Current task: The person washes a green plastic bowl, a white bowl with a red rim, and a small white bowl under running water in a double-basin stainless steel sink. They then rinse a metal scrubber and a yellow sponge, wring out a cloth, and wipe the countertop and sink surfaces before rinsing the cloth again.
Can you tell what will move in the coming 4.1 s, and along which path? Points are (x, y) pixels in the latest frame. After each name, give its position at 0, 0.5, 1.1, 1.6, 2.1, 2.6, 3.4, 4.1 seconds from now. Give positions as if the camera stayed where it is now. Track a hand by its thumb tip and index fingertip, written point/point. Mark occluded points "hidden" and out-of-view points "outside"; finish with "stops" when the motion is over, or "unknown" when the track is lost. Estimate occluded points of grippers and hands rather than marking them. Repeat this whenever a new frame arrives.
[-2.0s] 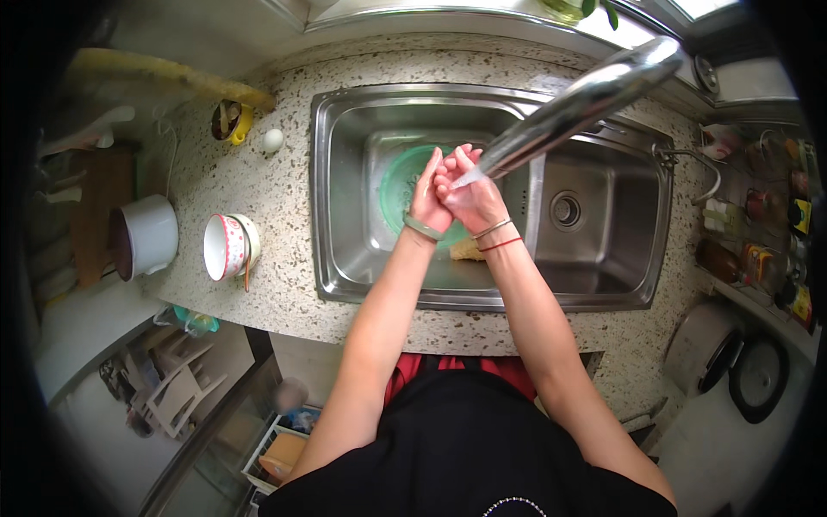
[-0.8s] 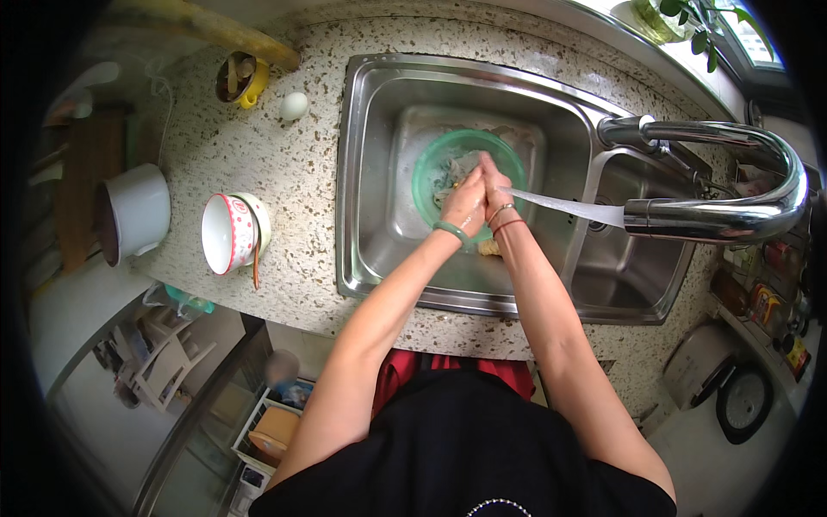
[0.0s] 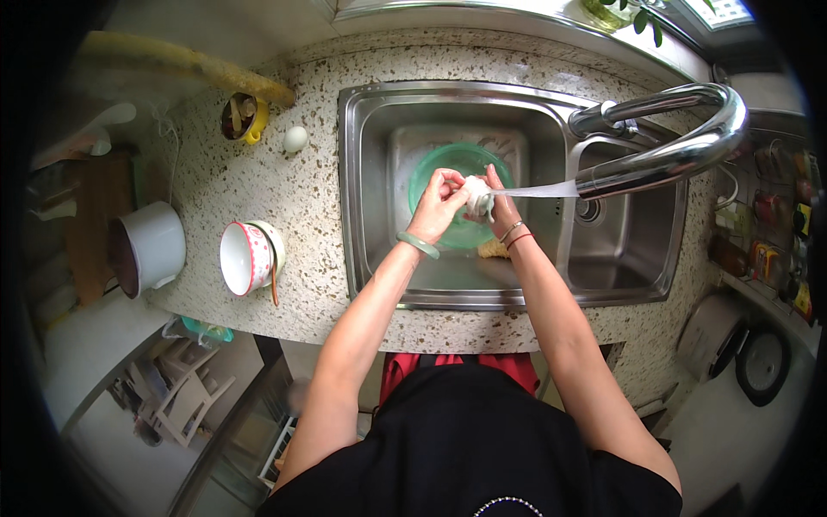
left hand: (468, 190)/(461, 181) (480, 160)/(490, 171) (461, 174)/(471, 182) (469, 178)/(476, 176) (447, 175)/(470, 182) (438, 181)/(439, 176) (455, 169)/(468, 187) (460, 179)/(470, 197)
right hand: (491, 166)/(467, 179) (449, 219)/(462, 208) (483, 166)/(485, 178) (459, 212)/(464, 197) (444, 186)/(453, 197) (493, 199)/(492, 192) (454, 189)/(461, 197) (484, 173)/(483, 186)

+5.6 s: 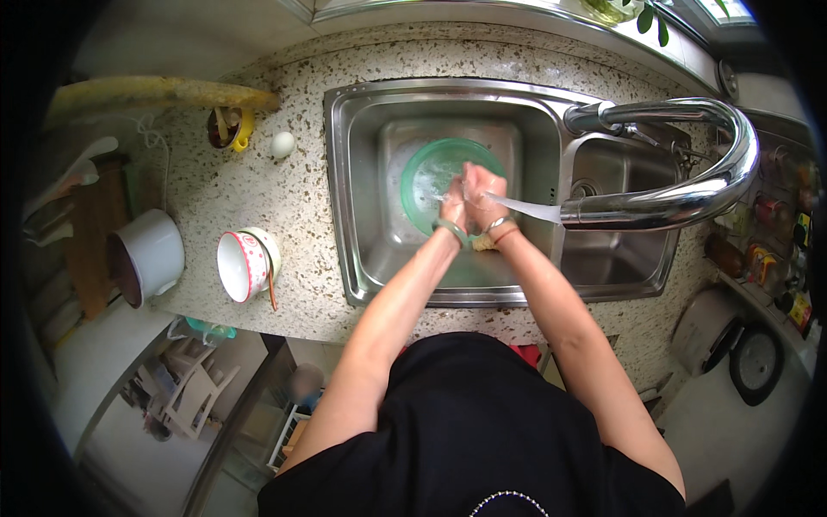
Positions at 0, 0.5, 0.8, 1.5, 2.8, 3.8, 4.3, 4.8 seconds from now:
white dishcloth: (464, 198) (463, 203) (463, 205) (464, 210) (469, 204) (454, 191) (459, 185) (463, 180)
left hand: (444, 173)/(461, 182) (456, 179)/(467, 190) (453, 174)/(466, 185) (456, 178)/(470, 187) (460, 180)/(471, 181) (445, 172)/(458, 182) (445, 190)/(457, 196) (413, 193)/(393, 180)
right hand: (456, 172)/(458, 183) (461, 171)/(463, 185) (450, 180)/(456, 190) (465, 171)/(465, 180) (474, 161)/(473, 170) (424, 215)/(435, 215) (447, 192)/(452, 196) (467, 184)/(468, 187)

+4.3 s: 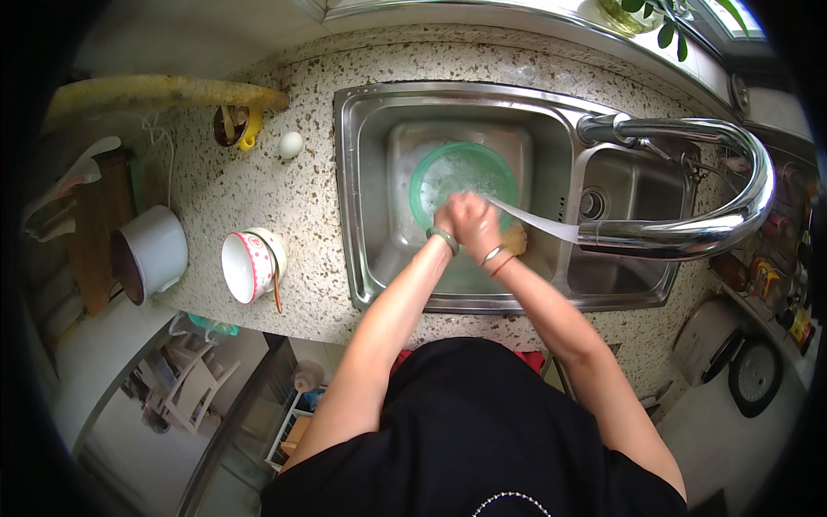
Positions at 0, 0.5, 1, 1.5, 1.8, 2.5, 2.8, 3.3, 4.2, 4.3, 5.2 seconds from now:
green plastic bowl: (461, 193) (463, 195) (468, 196) (455, 197) (467, 200) (461, 194) (473, 204) (473, 208) (471, 205) (464, 199) (463, 203)
white dishcloth: (472, 190) (476, 185) (452, 176) (454, 188) (459, 166) (463, 179) (449, 172) (436, 172) (442, 174) (447, 175) (487, 178)
left hand: (458, 194)/(469, 201) (426, 196)/(406, 181) (448, 215)/(432, 183) (433, 229)/(409, 186) (439, 232)/(416, 188) (435, 229)/(414, 183) (442, 235)/(426, 194) (441, 226)/(429, 187) (442, 234)/(427, 193) (433, 225)/(420, 186) (465, 217)/(447, 219)
right hand: (460, 197)/(465, 201) (480, 189)/(481, 193) (445, 214)/(440, 202) (451, 214)/(455, 204) (440, 187)/(448, 173) (464, 197)/(465, 189) (436, 192)/(437, 178) (438, 188)/(436, 175) (436, 195)/(433, 179) (429, 204)/(421, 190) (489, 212)/(490, 183)

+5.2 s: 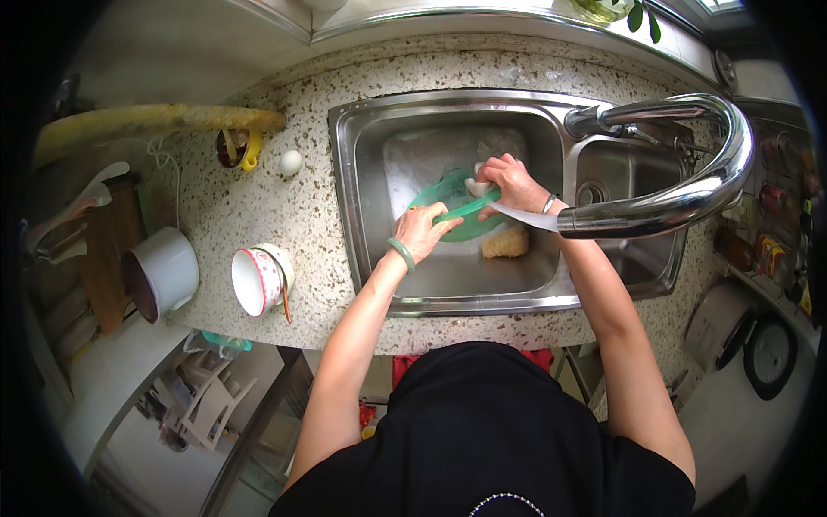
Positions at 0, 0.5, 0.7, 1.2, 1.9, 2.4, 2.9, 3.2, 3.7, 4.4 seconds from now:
green plastic bowl: (457, 207) (461, 191) (472, 203) (473, 227) (441, 204) (462, 225) (447, 220) (447, 211) (464, 232) (444, 215)
white dishcloth: (479, 181) (456, 182) (451, 188) (484, 166) (465, 205) (431, 170) (474, 185) (456, 206) (441, 164) (499, 222)
left hand: (461, 220)/(444, 224) (439, 183)/(457, 191) (416, 176)/(464, 176) (426, 198)/(451, 225) (390, 190)/(430, 190) (414, 184)/(441, 201) (387, 196)/(417, 214) (391, 191)/(427, 200) (419, 190)/(444, 216) (395, 189)/(416, 201)
right hand: (485, 214)/(483, 186) (471, 236)/(472, 220) (455, 241)/(457, 223) (485, 175)/(479, 161) (461, 244)/(460, 227) (439, 172)/(441, 167) (479, 212)/(474, 197) (456, 248)/(453, 232) (446, 166)/(444, 171) (504, 207)/(488, 204)

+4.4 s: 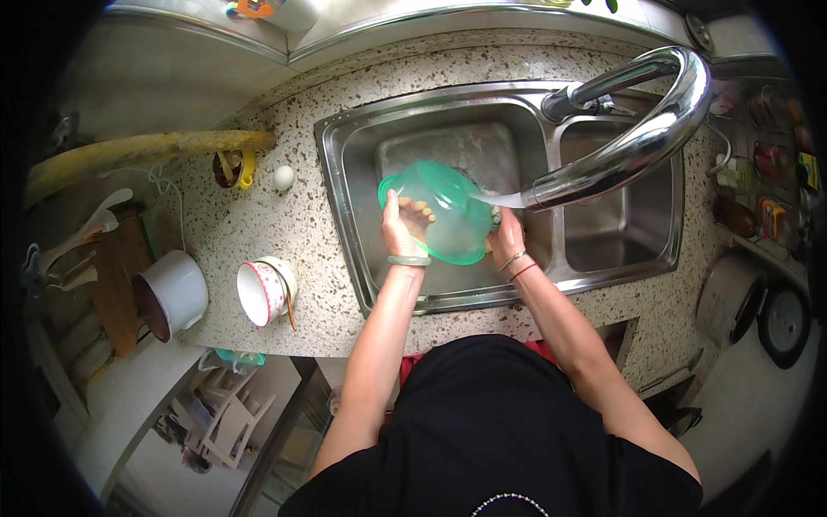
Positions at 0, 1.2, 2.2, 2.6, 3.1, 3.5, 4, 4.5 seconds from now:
green plastic bowl: (438, 213) (475, 198) (454, 211) (473, 200) (469, 251) (443, 262) (430, 276) (603, 216)
white dishcloth: (495, 216) hidden hidden (460, 246) stops
left hand: (387, 191)/(407, 202) (463, 255)/(465, 241) (404, 205)/(401, 193) (423, 203)/(425, 193) (411, 224)/(411, 232) (423, 232)/(398, 216) (408, 252)/(382, 225) (565, 235)/(547, 182)
right hand: (497, 200)/(482, 199) (508, 231)/(522, 198) (505, 225)/(492, 211) (519, 217)/(528, 183) (521, 232)/(509, 244) (479, 256)/(443, 270) (467, 267)/(429, 280) (636, 242)/(636, 222)

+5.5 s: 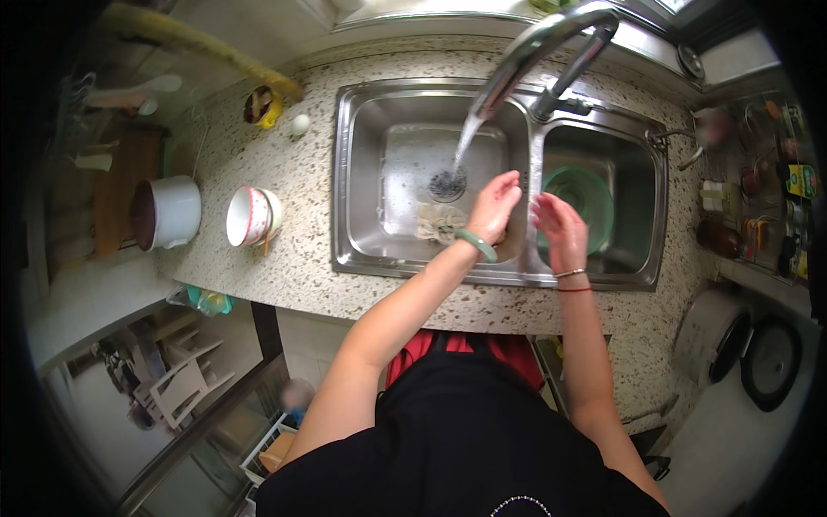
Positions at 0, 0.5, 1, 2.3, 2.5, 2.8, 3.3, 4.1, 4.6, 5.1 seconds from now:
white bowl with red rim: (247, 216) (247, 216) (252, 214) (450, 185) (451, 184) (450, 185) (450, 180) (470, 181) (466, 171) (465, 175)
small white bowl: (274, 213) (274, 213) (269, 223) hidden hidden hidden hidden (427, 172) stops
brown wooden spoon: (267, 237) (267, 237) (279, 236) (448, 221) (440, 212) (427, 198) (402, 170) stops
left hand: (517, 188)/(514, 174) (267, 200)/(265, 185) (247, 223)/(245, 216) (433, 194)/(428, 167) (431, 194)/(422, 170) (427, 194)/(421, 168) (438, 192)/(426, 174) (461, 179)/(452, 171) (464, 178)/(458, 167) (444, 186)/(443, 173)
right hand: (559, 200)/(546, 193) (315, 182)/(314, 176) (255, 192)/(281, 182) (470, 194)/(475, 172) (471, 189)/(475, 173) (471, 192)/(475, 176) (468, 188)/(475, 157) (480, 195)/(496, 167) (478, 191)/(491, 171) (467, 195)/(469, 180)

